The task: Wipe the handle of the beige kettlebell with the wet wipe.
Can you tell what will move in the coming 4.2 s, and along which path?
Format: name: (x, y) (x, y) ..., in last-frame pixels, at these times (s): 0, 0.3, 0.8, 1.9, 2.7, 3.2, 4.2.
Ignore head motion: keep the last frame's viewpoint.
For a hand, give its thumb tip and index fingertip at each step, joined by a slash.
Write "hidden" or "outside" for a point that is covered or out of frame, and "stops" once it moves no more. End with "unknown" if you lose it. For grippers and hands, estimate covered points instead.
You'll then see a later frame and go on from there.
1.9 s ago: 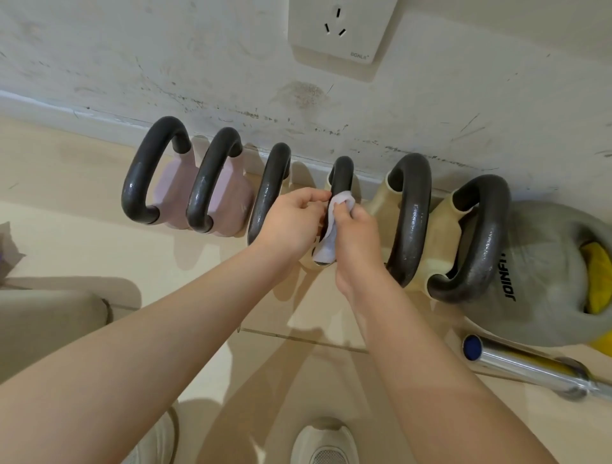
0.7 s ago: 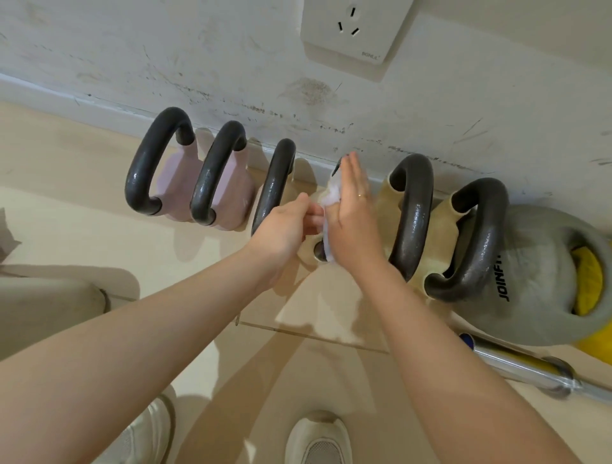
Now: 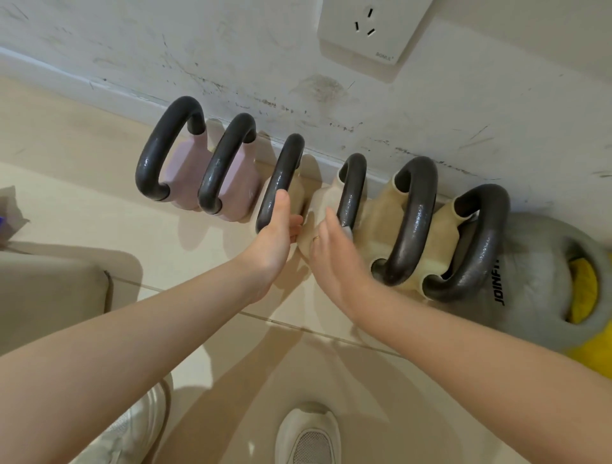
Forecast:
white wet wipe: (347, 232) (341, 223) (329, 206) (373, 167) (334, 173) (327, 183) (367, 189)
left hand: (280, 191)/(310, 216) (282, 189)/(313, 220) (301, 191)/(329, 215) (351, 207)/(350, 209) (343, 228)/(349, 222) (345, 213)/(337, 226) (343, 230)/(350, 227)
right hand: (330, 252)/(325, 234) (325, 230)/(334, 228) (337, 174)/(373, 148) (358, 164)/(348, 176) (335, 133)/(321, 172) (329, 164)/(321, 156) (341, 177)/(347, 180)

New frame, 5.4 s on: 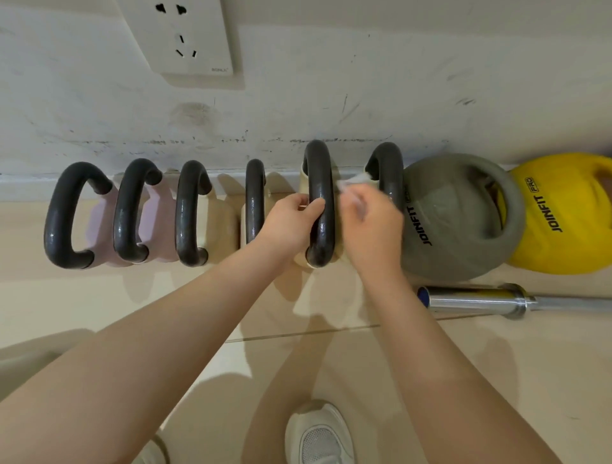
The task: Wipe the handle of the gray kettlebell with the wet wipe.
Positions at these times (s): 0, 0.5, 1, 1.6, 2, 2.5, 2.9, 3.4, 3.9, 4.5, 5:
white wet wipe: (354, 185) (329, 215) (320, 200) (316, 246) (307, 252) (314, 240) (318, 236) (320, 268) (319, 199) (316, 195) (318, 179)
left hand: (324, 197)/(327, 208) (325, 186)/(323, 191) (320, 183)/(321, 189) (320, 197)/(320, 212) (294, 196)/(316, 214) (264, 176)/(289, 201) (264, 186)/(286, 202) (261, 185)/(286, 200) (298, 203)/(318, 202) (299, 219)/(319, 205) (334, 209)/(330, 206)
right hand: (346, 190)/(338, 193) (328, 195)/(330, 182) (322, 170)/(308, 179) (322, 234)/(326, 212) (311, 243)/(332, 212) (300, 205)/(309, 201) (323, 267)/(320, 249) (304, 228)/(304, 222) (324, 168)/(316, 186) (318, 156)/(309, 176) (328, 171)/(323, 149)

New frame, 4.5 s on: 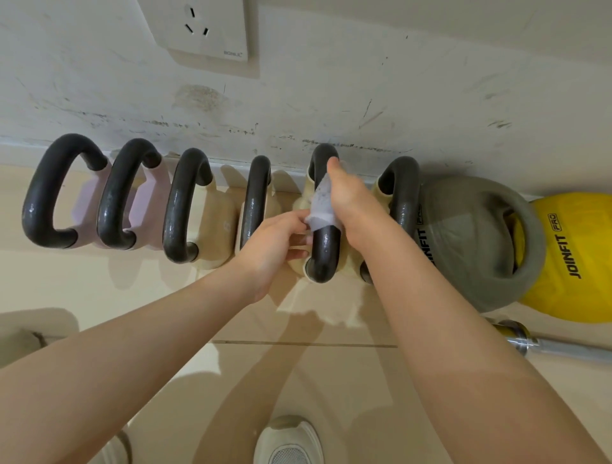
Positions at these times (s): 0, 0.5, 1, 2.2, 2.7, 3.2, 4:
white wet wipe: (322, 204) (326, 187) (318, 227) (311, 202) (319, 192) (324, 253) (413, 226)
large beige kettlebell with dark gray handle: (322, 217) (321, 217) (315, 237) (308, 228) (317, 221) (322, 216) (333, 203)
large beige kettlebell with dark gray handle: (398, 206) (398, 206) (398, 206) (398, 206) (398, 206) (398, 206) (395, 225)
left hand: (300, 228)/(324, 215) (339, 223)/(336, 219) (330, 257)/(330, 254) (324, 252)/(321, 252) (333, 238)/(334, 239) (337, 276)/(328, 247) (410, 218)/(396, 196)
right hand: (330, 162)/(317, 181) (338, 180)/(336, 156) (305, 183)/(312, 199) (312, 192)/(308, 202) (326, 167)/(323, 181) (336, 248)/(317, 234) (432, 214)/(413, 208)

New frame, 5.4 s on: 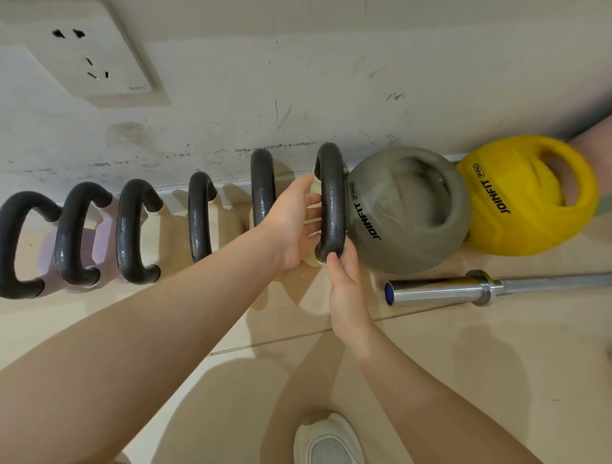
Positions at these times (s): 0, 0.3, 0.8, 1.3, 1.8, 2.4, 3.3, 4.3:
white wet wipe: hidden (341, 206) (330, 191) (325, 246) (328, 157) (325, 145) hidden (329, 192)
large beige kettlebell with dark gray handle: (328, 207) (327, 203) (324, 203) (324, 203) (326, 206) (325, 214) (325, 233) (328, 205)
left hand: (316, 176)/(330, 200) (305, 182)/(329, 198) (268, 173)/(293, 196) (273, 174)/(297, 197) (296, 181)/(322, 201) (351, 211)/(341, 207) (348, 228)/(336, 221) (336, 225)/(346, 205)
right hand: (325, 252)/(336, 225) (316, 237)/(327, 199) (317, 241)/(331, 238) (342, 282)/(309, 271) (319, 197)/(319, 162) (330, 143)/(323, 137) (281, 172)/(324, 194) (331, 235)/(320, 200)

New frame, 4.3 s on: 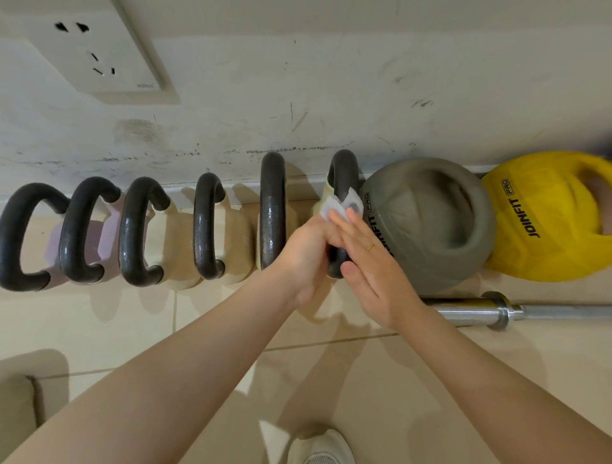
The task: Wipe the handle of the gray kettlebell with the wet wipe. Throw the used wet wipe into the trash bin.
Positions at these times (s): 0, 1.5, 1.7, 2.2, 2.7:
white wet wipe: (341, 206) (402, 250) (493, 255) outside hidden
left hand: (346, 243)/(359, 219) (373, 241)/(388, 235) (476, 258)/(493, 257) outside unknown
right hand: (340, 253)/(332, 212) (411, 256)/(409, 244) (477, 268)/(498, 242) outside unknown

